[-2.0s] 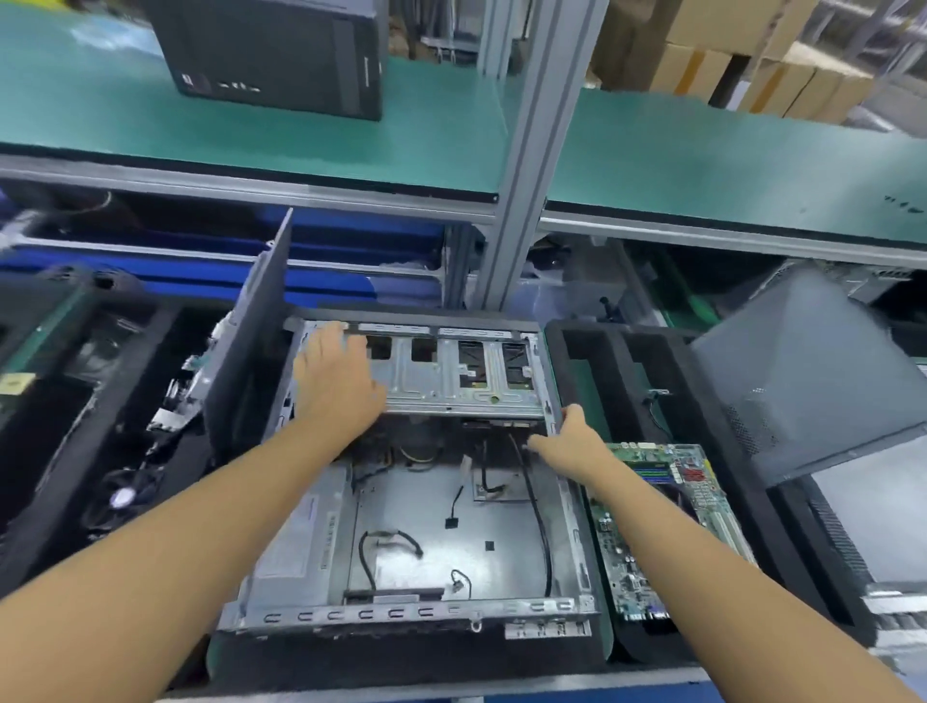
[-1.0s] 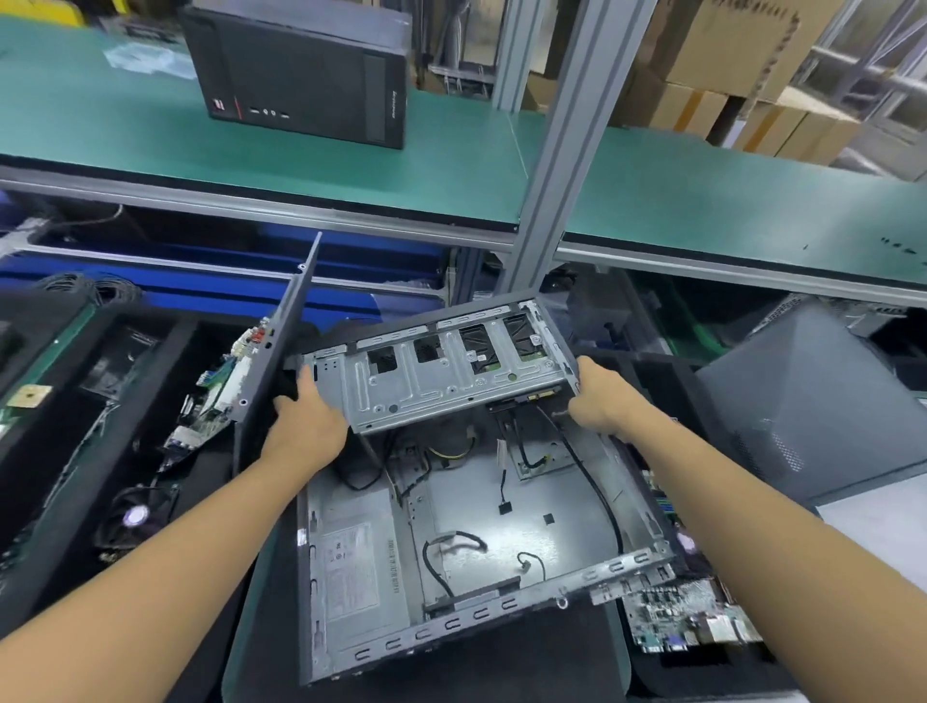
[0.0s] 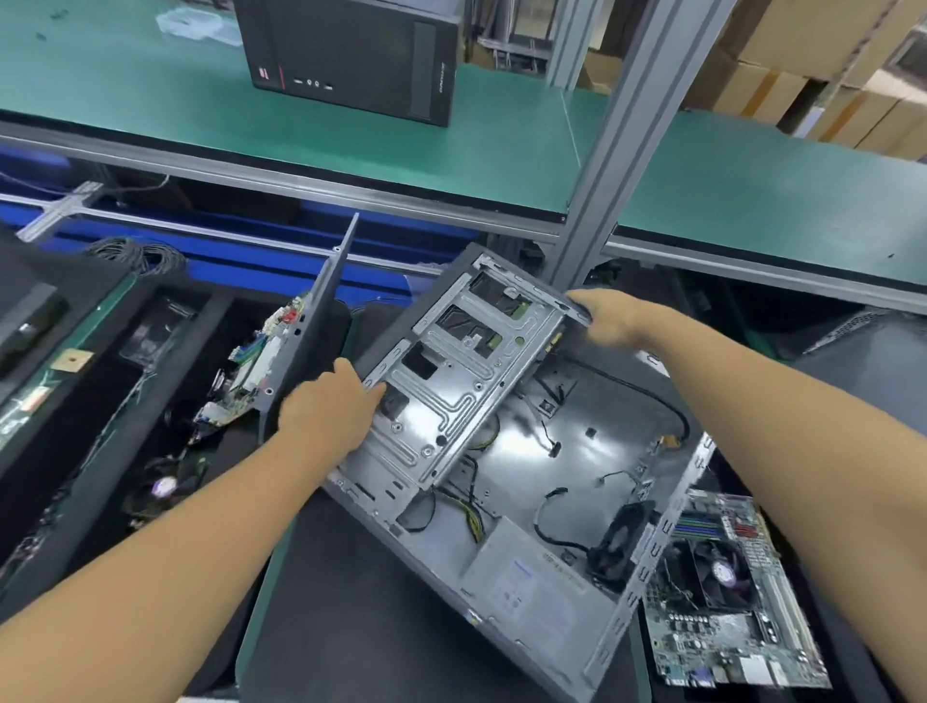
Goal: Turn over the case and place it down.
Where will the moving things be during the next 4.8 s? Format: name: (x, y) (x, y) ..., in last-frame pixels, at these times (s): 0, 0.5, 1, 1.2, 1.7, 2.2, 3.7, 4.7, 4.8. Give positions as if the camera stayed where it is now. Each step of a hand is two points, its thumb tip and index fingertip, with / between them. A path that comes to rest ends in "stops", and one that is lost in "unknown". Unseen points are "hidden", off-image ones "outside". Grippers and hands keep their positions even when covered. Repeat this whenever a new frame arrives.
open metal computer case: (514, 464) (482, 496) (475, 480) (477, 470) (461, 486) (457, 493) (545, 403) (489, 265) (486, 276)
left hand: (379, 382)/(335, 378) (338, 460)/(297, 429) (339, 447)/(306, 420) (370, 441)/(342, 383) (509, 381)/(494, 333) (478, 346)/(488, 339) (427, 260)/(434, 255) (366, 281)/(361, 261) (364, 297)/(358, 270)
right hand: (598, 329)/(569, 318) (513, 336)/(478, 323) (507, 360)/(494, 324) (504, 383)/(496, 355) (515, 544)/(514, 601) (527, 578)/(528, 599) (684, 511)/(737, 446) (616, 313)/(655, 239) (612, 324)/(650, 253)

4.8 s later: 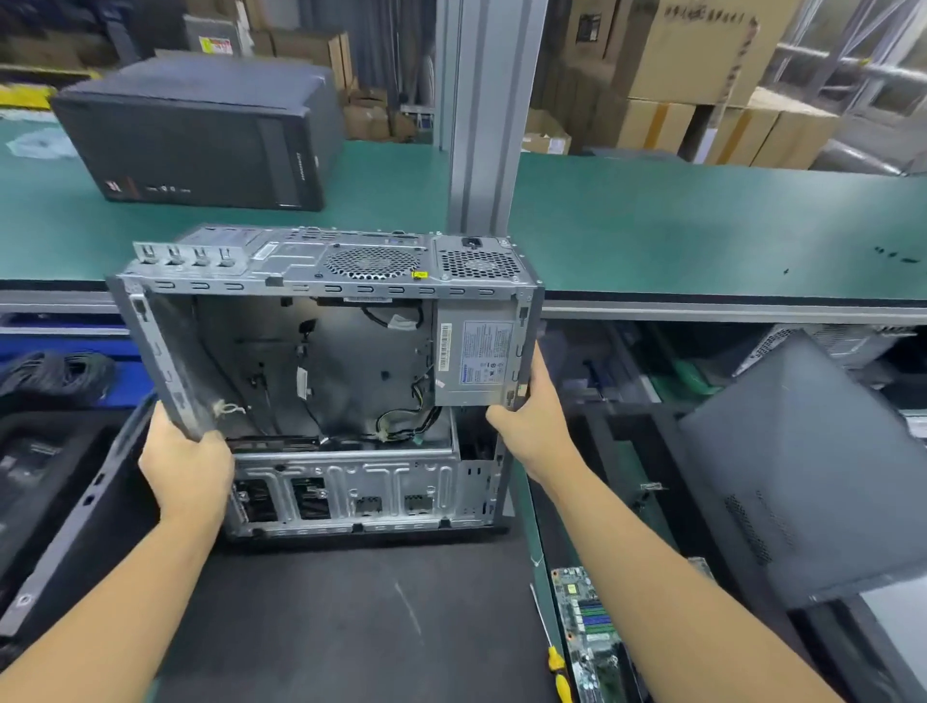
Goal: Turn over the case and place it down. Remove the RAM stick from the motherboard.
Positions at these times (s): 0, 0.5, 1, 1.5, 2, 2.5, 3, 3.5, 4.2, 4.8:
open metal computer case: (336, 380) (338, 409) stops
green motherboard with cooling fan: (601, 638) (601, 638) (601, 638) outside outside outside outside outside outside outside
yellow and black screwdriver: (558, 670) (558, 670) (558, 670) (558, 670) (558, 670) (558, 670) (558, 670) (558, 670) (529, 646) (504, 626)
left hand: (203, 426)/(189, 396) (215, 476)/(211, 463) (286, 554)/(269, 544) (492, 681)/(513, 690) (486, 649)/(507, 653) (377, 627)/(389, 621) (262, 648)/(282, 622) outside/(316, 657) outside/(321, 655) (301, 668)/(315, 620)
right hand: (487, 410)/(513, 326) (493, 471)/(515, 405) (503, 559)/(513, 523) (644, 672)/(714, 666) (624, 669)/(698, 664) (421, 695)/(527, 652) (288, 698)/(399, 679) outside/(347, 648) (513, 647)/(542, 628) (502, 647)/(514, 651)

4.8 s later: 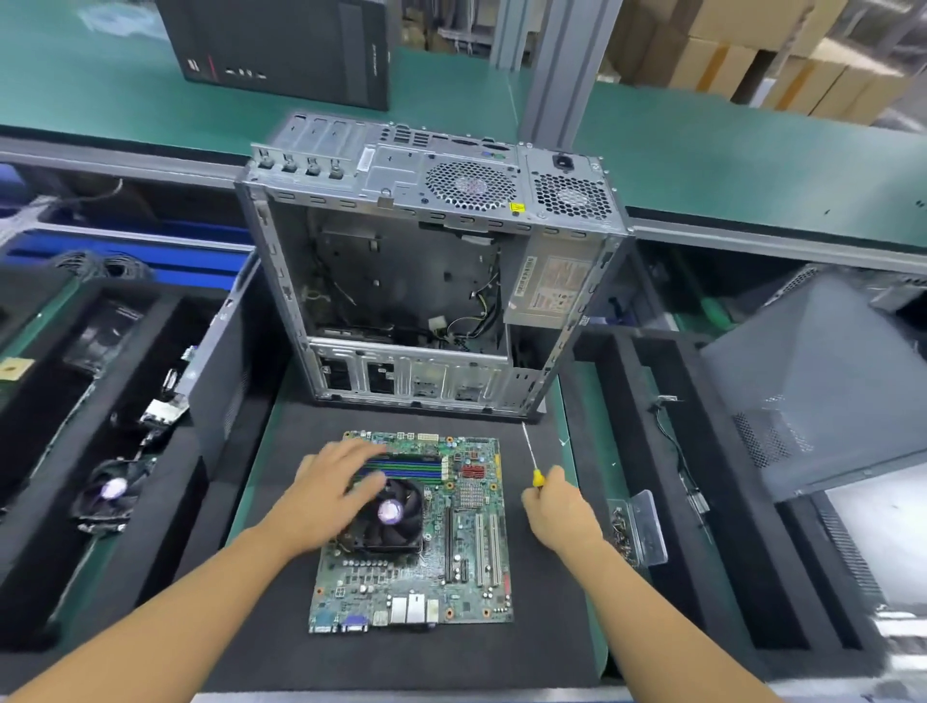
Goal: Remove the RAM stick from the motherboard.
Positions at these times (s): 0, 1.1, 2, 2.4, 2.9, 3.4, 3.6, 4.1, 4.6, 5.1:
green RAM stick: (406, 458) (406, 458) (406, 458) (406, 458) (406, 458) (406, 458) (406, 458) (406, 458) (406, 458) (384, 457)
left hand: (384, 473)/(388, 448) (349, 447)/(345, 458) (345, 453)/(344, 461) (316, 493)/(339, 480) (325, 486)/(336, 490) (316, 491)/(327, 492) (307, 495)/(324, 495) (364, 476)/(363, 481) (299, 522)/(322, 540) (355, 467)/(355, 450)
right hand: (536, 490)/(547, 493) (446, 455)/(447, 461) (468, 463)/(456, 470) (467, 463)/(454, 468) (465, 464)/(453, 464) (467, 463)/(453, 465) (470, 466)/(455, 468) (467, 469)/(450, 466) (463, 459)/(454, 466) (396, 457)/(404, 448)

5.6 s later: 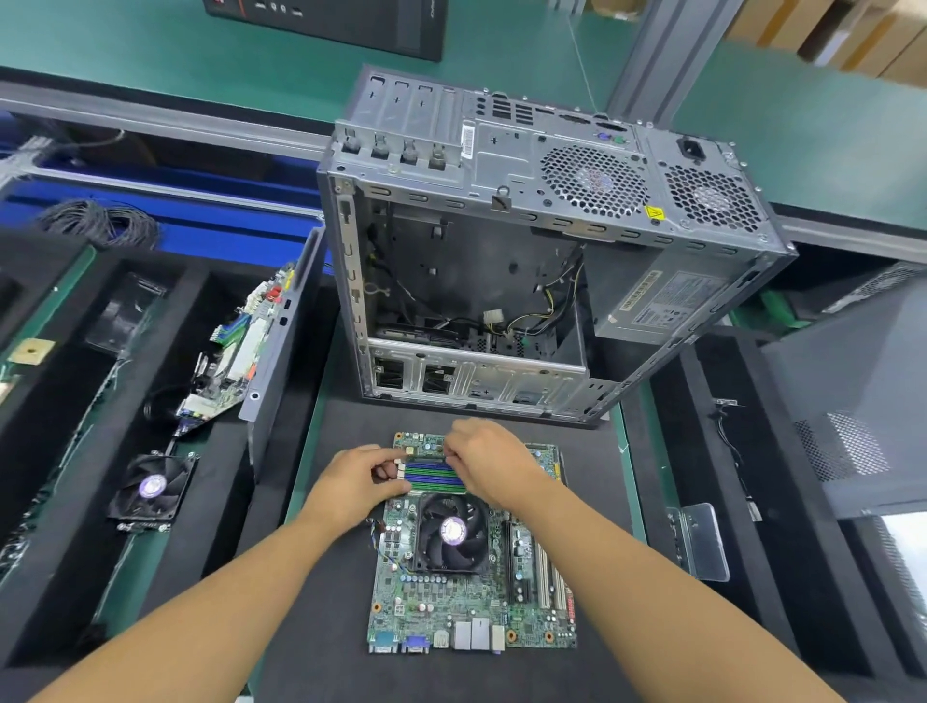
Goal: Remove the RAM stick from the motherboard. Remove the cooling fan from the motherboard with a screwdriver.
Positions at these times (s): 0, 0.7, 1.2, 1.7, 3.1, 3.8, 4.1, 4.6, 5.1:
green RAM stick: (432, 459) (627, 487) (645, 455) stops
yellow and black screwdriver: hidden (579, 536) (579, 536) (579, 536) (559, 511) (539, 495) (534, 481) (519, 492) (508, 498)
left hand: (409, 490)/(407, 458) (520, 435)/(520, 456) (488, 439)/(492, 457) (442, 473)/(443, 480) (419, 499)/(443, 488) (501, 512)/(496, 518) (503, 513)/(511, 501) stops
right hand: (450, 446)/(449, 448) (636, 480)/(631, 484) (651, 456)/(648, 456) (582, 457)/(588, 463) (545, 494)/(565, 525) (519, 484)/(552, 510) (515, 484)/(530, 487) (517, 452)/(537, 454) (495, 453)/(541, 462)

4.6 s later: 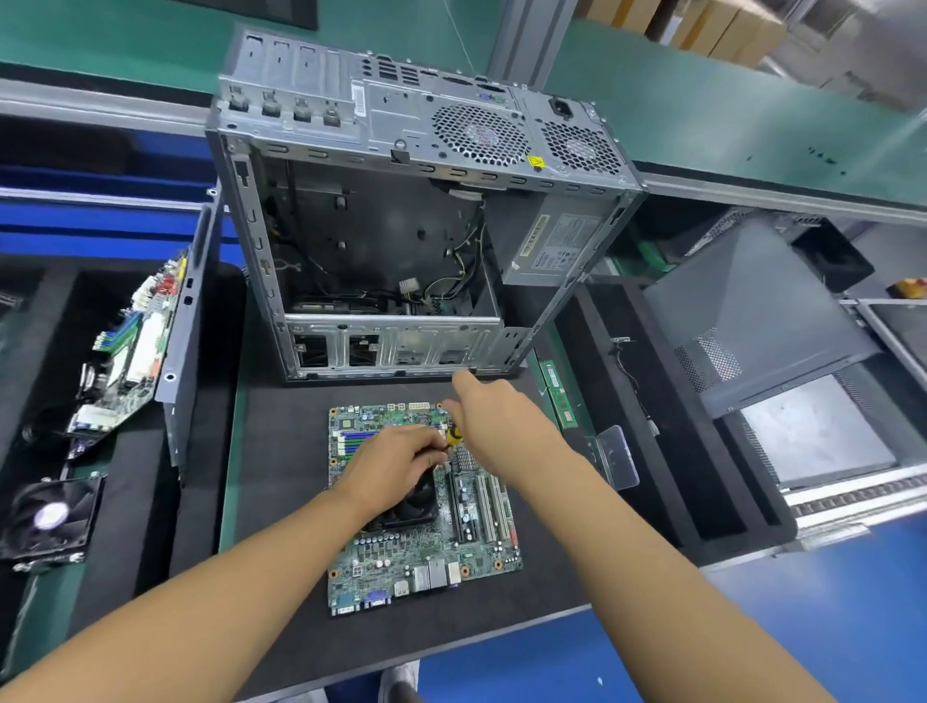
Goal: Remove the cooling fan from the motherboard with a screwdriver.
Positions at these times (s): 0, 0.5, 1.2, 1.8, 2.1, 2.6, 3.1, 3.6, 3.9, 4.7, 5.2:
yellow and black screwdriver: (455, 432) (445, 438) (449, 439) (449, 436) (450, 445) (452, 438) (451, 445) (491, 459) (477, 483) (474, 480) (472, 478)
left hand: (446, 453)/(444, 453) (441, 456)/(446, 453) (451, 461)/(434, 459) (452, 458)/(452, 454) (457, 465)/(450, 459) (445, 458)/(451, 452) (448, 461)/(441, 458) (482, 485)/(465, 475) (463, 506)/(461, 501) (451, 506)/(471, 496) (461, 505)/(461, 500)
right hand: (448, 397)/(466, 396) (428, 399)/(470, 402) (453, 416)/(454, 404) (450, 413)/(462, 405) (448, 434)/(453, 412) (459, 429)/(441, 409) (455, 425)/(452, 413) (482, 428)/(513, 430) (481, 456)/(493, 451) (453, 467)/(462, 461) (477, 452)/(499, 446)

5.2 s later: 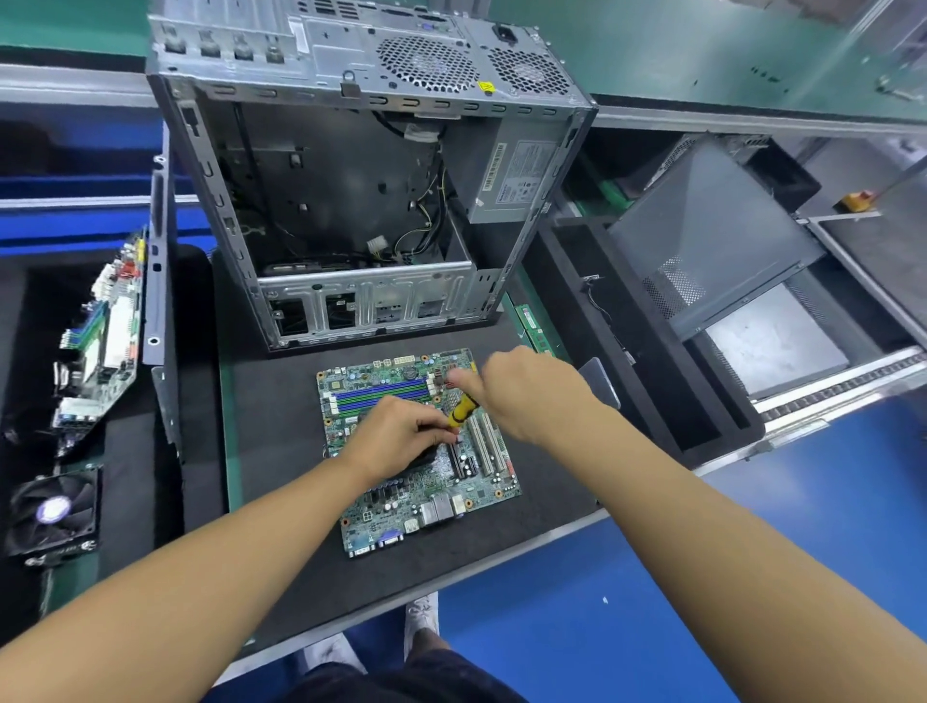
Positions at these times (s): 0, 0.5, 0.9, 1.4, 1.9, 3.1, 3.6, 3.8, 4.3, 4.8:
yellow and black screwdriver: (463, 407) (463, 415) (454, 415) (444, 405) (401, 353) (343, 380) (334, 384) (333, 372) (343, 387) (337, 388)
left hand: (457, 439)/(456, 435) (459, 443)/(445, 441) (447, 439)/(452, 434) (449, 439)/(439, 435) (392, 471)/(395, 409) (341, 431)/(344, 426) (358, 408)/(358, 401) (353, 406)/(362, 402) (366, 407)/(354, 406) (352, 413)/(358, 405)
right hand: (465, 382)/(485, 376) (439, 389)/(493, 390) (460, 397)/(449, 386) (464, 407)/(439, 396) (399, 334)/(402, 329) (329, 376)/(346, 369) (358, 382)/(326, 374) (320, 388)/(337, 359) (342, 385)/(335, 372) (348, 374)/(330, 369)

